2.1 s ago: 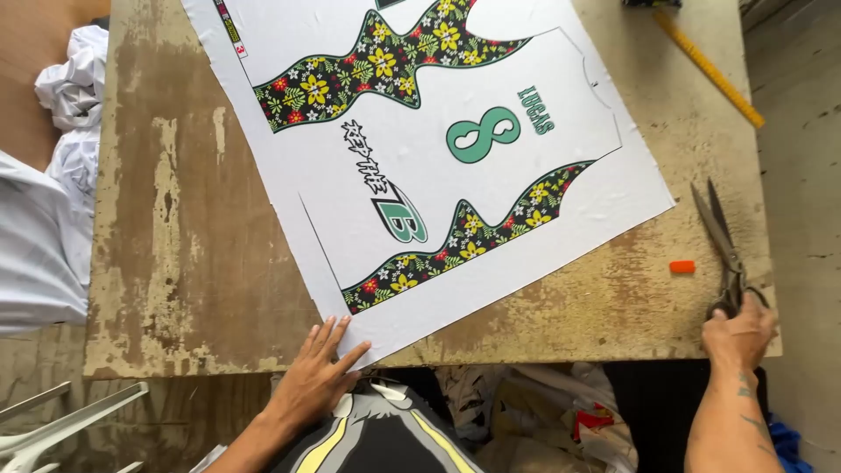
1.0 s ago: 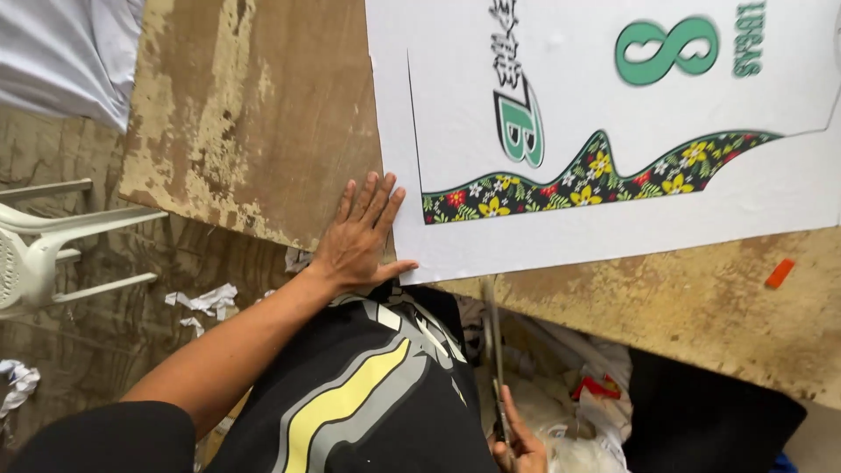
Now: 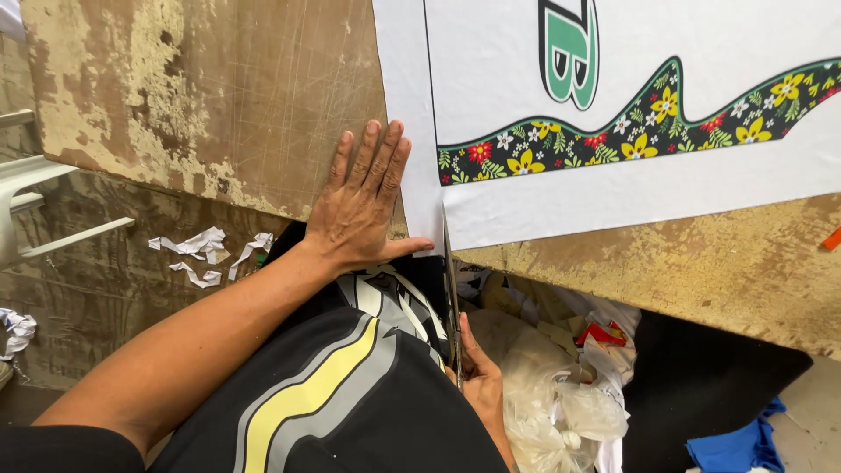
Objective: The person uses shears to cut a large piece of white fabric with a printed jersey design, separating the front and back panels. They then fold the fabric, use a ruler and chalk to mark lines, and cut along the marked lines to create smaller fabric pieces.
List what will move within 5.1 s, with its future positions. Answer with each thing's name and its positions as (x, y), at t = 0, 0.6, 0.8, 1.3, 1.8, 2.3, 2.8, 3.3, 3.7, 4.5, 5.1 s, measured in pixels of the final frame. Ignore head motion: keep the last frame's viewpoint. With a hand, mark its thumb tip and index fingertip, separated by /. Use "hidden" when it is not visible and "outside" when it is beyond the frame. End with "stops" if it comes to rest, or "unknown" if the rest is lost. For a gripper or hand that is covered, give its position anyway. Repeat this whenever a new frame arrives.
large metal shears: (451, 296) (464, 283) (468, 296) (447, 235) (441, 179) (437, 117) (433, 51) outside outside outside outside
left hand: (437, 248)/(406, 142) (440, 246)/(410, 142) (439, 227)/(410, 117) (438, 228)/(407, 117) (438, 226)/(407, 111) (426, 192)/(406, 105) (415, 21)/outside (415, 12)/outside outside outside outside
right hand: (441, 362)/(461, 319) (451, 362)/(477, 301) (466, 371)/(479, 305) (422, 302)/(460, 251) (413, 255)/(450, 206) (410, 204)/(451, 158) (406, 117)/(448, 88) (395, 41)/(450, 2) outside outside outside

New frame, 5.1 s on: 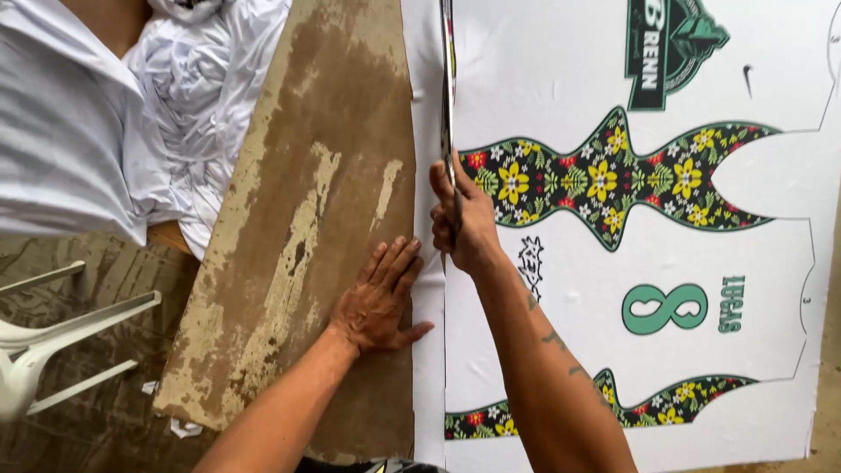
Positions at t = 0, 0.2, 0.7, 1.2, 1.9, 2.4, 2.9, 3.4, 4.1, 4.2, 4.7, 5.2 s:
large metal shears: (447, 138) (446, 139) (449, 76) (449, 16) outside (511, 352) (544, 393) (753, 405) (826, 300) (830, 240) outside (717, 442)
white printed jersey fabric with number 8: (611, 191) (611, 191) (611, 191) (611, 191) (611, 191) (611, 191) (579, 177) (550, 280) (559, 284) (559, 281) (559, 281) (558, 330)
long white fabric strip: hidden hidden hidden hidden (422, 162) (422, 162) (407, 257) (450, 405) (429, 446) stops
left hand: (436, 324)/(424, 258) (434, 324)/(424, 260) (435, 322)/(422, 264) (434, 324)/(421, 260) (432, 323)/(420, 261) (453, 183)/(434, 151) (444, 96)/(438, 18) (418, 440)/(410, 424) (430, 227)/(428, 196) (466, 147)/(468, 94) (438, 101)/(431, 39) (324, 446)/(321, 408)
right hand: (435, 161)/(447, 153) (429, 158)/(445, 151) (435, 88)/(444, 96) (442, 22)/(442, 34) outside (481, 402)/(517, 385) (531, 450)/(567, 435) (699, 441)/(738, 436) (758, 334)/(813, 338) (762, 270)/(817, 273) (773, 264)/(830, 283) (671, 453)/(733, 467)

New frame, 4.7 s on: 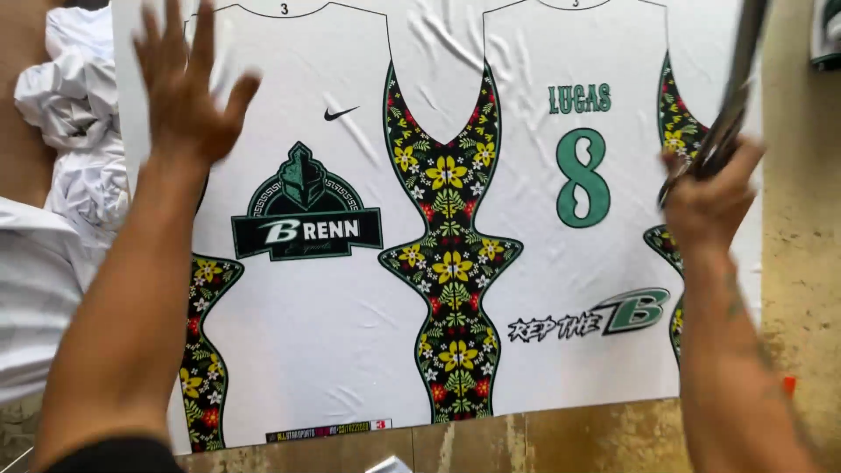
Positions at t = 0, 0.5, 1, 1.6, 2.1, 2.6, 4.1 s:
large metal shears: (731, 105) (670, 353) outside outside outside outside (190, 411)
white printed jersey fabric with number 8: (449, 223) (454, 276) (399, 322) (319, 383) (301, 406) (287, 413) (285, 208)
left hand: (256, 72)/(206, 5) (264, 465)/(248, 425) (181, 465)/(174, 453) outside/(157, 465) outside/(157, 467) (161, 472)/(157, 466) (186, 400)/(159, 320)
right hand: (665, 147)/(722, 147) (628, 379)/(695, 376) outside outside outside outside outside/(205, 426)

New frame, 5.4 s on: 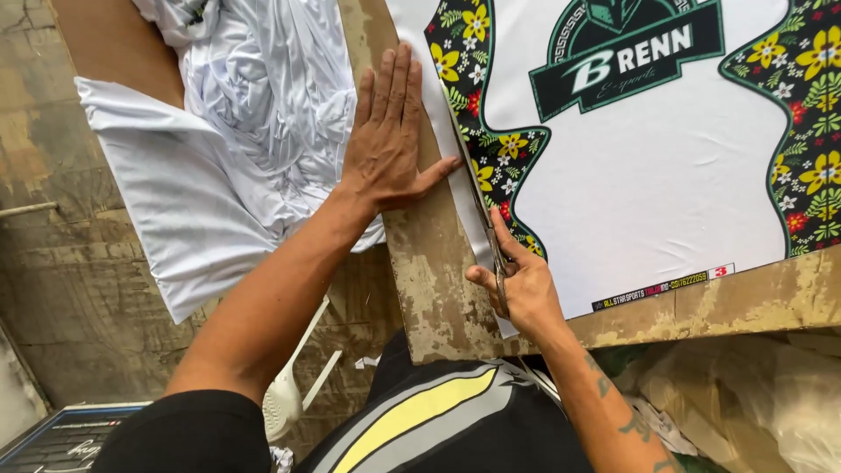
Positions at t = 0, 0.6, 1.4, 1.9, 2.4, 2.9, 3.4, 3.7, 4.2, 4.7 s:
large metal shears: (480, 200) (456, 147) outside outside (825, 245) outside outside (838, 310) (820, 306) (831, 295)
white printed jersey fabric with number 8: (657, 145) (657, 145) (657, 145) (657, 145) outside (705, 12) (680, 85) stops
left hand: (467, 159)/(414, 65) (467, 162)/(414, 65) (456, 147)/(420, 62) (441, 136)/(403, 74) (546, 270)/(523, 204) (639, 300)/(593, 235) (796, 283)/(822, 261) (814, 282)/(834, 261) (821, 283)/(836, 260) (794, 283)/(820, 254)
right hand: (464, 267)/(491, 209) (444, 200)/(473, 147) (387, 16)/outside (423, 9)/outside (806, 301)/(826, 265) outside outside outside outside/(840, 320) outside/(834, 316)

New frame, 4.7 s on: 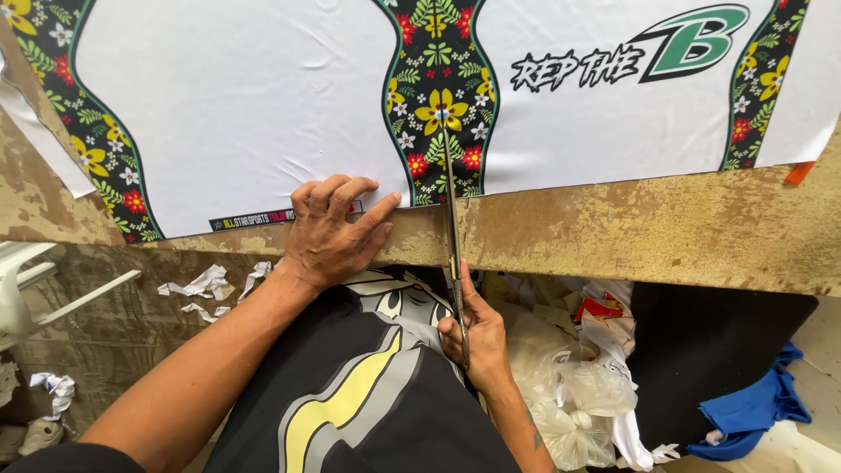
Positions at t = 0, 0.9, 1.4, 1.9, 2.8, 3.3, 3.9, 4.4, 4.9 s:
large metal shears: (453, 247) (450, 161) (446, 99) (442, 10) outside outside outside (593, 216) (538, 327)
white printed jersey fabric with number 8: (440, 105) (440, 105) (440, 105) (440, 105) (440, 105) (440, 105) (440, 105) outside outside
jersey front panel with BRENN logo: hidden hidden hidden hidden hidden hidden outside outside (189, 112)
left hand: (387, 222)/(401, 194) (391, 226)/(403, 196) (391, 220)/(396, 198) (395, 212)/(398, 193) (398, 193)/(409, 179) (397, 192)/(405, 180) (398, 120)/(414, 106) (420, 17)/outside (528, 206)/(547, 179)
right hand: (435, 320)/(459, 268) (422, 232)/(456, 184) (418, 170)/(453, 127) (411, 85)/(454, 48) outside outside outside (549, 244)/(604, 226) (511, 375)/(544, 341)

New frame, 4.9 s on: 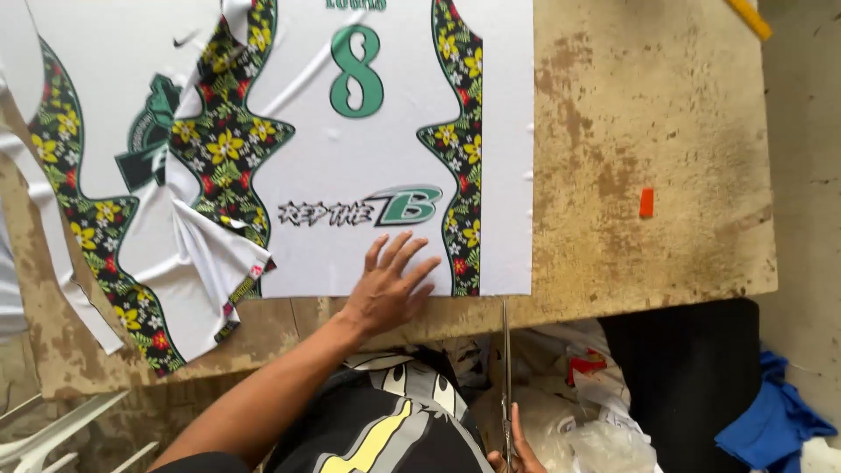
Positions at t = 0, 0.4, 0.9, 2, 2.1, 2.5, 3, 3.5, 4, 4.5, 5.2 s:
large metal shears: (506, 394) (485, 362) (477, 347) (473, 321) (474, 324) (476, 295) (477, 260) (477, 214) (480, 158) (483, 102) (481, 43)
white printed jersey fabric with number 8: (368, 131) (351, 209) stops
left hand: (432, 283)/(438, 261) (444, 297)/(448, 280) (438, 297)/(448, 279) (438, 296)/(447, 276) (437, 293)/(448, 275) (439, 293)/(447, 276) (441, 293)/(447, 277) (439, 293)/(449, 274) (445, 295)/(448, 274) (444, 302)/(448, 274) (445, 304)/(447, 277)
right hand: (491, 449)/(518, 408) (470, 413)/(493, 374) (458, 403)/(481, 362) (448, 377)/(477, 341) (448, 377)/(477, 341) (449, 338)/(478, 308) (452, 303)/(480, 274) (455, 248)/(480, 228) (463, 180)/(484, 170) (489, 129)/(485, 113) (489, 52)/(469, 54)

